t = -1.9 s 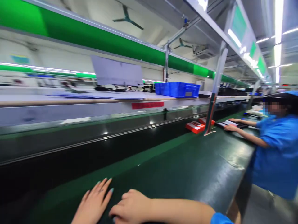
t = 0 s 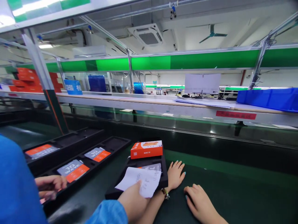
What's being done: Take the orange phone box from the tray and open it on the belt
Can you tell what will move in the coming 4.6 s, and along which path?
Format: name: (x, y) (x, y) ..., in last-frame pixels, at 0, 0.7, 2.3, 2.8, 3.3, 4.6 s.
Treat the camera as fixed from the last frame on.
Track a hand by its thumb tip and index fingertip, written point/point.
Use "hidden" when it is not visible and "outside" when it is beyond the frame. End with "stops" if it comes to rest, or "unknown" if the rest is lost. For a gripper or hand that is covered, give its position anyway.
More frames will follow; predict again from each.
black foam tray: (142, 167) (142, 167) (142, 167) (142, 167) (142, 167) (187, 165)

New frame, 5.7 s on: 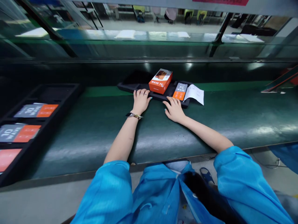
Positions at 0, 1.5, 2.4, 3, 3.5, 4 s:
black foam tray: (154, 89) (155, 90) (154, 90) (153, 91) (149, 97) (148, 98)
left hand: (150, 97)/(150, 91) (150, 97)/(150, 91) (150, 97)/(150, 91) (151, 97)/(150, 92) (156, 108)/(155, 105) (149, 103)/(151, 99)
right hand: (166, 109)/(164, 102) (166, 109)/(164, 102) (166, 109)/(164, 102) (167, 107)/(165, 100) (175, 97)/(173, 92) unknown

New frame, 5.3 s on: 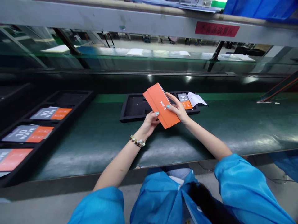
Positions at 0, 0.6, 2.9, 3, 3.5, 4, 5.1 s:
black foam tray: (144, 107) (144, 107) (169, 89) (171, 89) (180, 83) stops
orange phone box lid: (164, 105) (197, 107) (181, 134) (181, 134) (181, 134) (178, 137) (177, 127)
orange phone box base with white insert: (153, 107) (155, 123) (163, 136) (163, 136) (163, 136) (159, 137) (158, 128)
left hand: (159, 113)/(161, 109) (144, 128)/(151, 123) unknown
right hand: (167, 107)/(165, 95) (205, 101)/(195, 101) (189, 96)/(188, 92) (190, 96)/(188, 92) (193, 126)/(187, 117) (172, 167)/(164, 146) (167, 150)/(164, 136)

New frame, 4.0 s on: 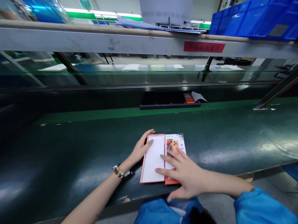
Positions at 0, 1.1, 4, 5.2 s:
orange phone box lid: (176, 156) (174, 143) (163, 105) (163, 105)
orange phone box base with white insert: (153, 158) (153, 146) (151, 107) (151, 107)
left hand: (153, 140)/(153, 131) (148, 131)/(151, 128) (128, 124)/(129, 124) (126, 125)/(129, 122)
right hand: (170, 198)/(159, 169) (163, 172)/(159, 155) (150, 148)/(145, 142) (152, 146)/(146, 142)

